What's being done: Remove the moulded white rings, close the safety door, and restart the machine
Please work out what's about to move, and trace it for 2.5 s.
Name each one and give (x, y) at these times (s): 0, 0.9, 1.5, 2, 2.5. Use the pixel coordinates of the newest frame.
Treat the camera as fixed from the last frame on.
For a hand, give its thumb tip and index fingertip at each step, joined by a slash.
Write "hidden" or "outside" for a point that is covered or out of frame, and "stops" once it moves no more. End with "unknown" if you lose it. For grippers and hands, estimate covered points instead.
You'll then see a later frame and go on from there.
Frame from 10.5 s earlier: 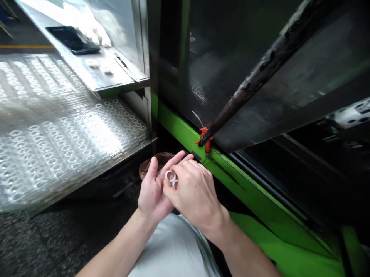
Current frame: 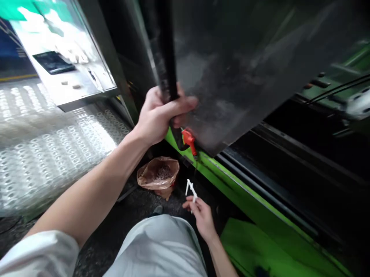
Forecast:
sliding safety door with black handle: (225, 73) (207, 106) outside hidden hidden
right hand: (194, 199)/(190, 198) outside unknown

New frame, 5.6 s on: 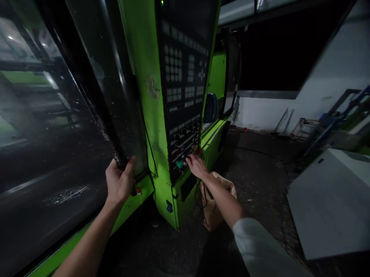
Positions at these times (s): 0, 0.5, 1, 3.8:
sliding safety door with black handle: (58, 131) (32, 137) (42, 133) hidden

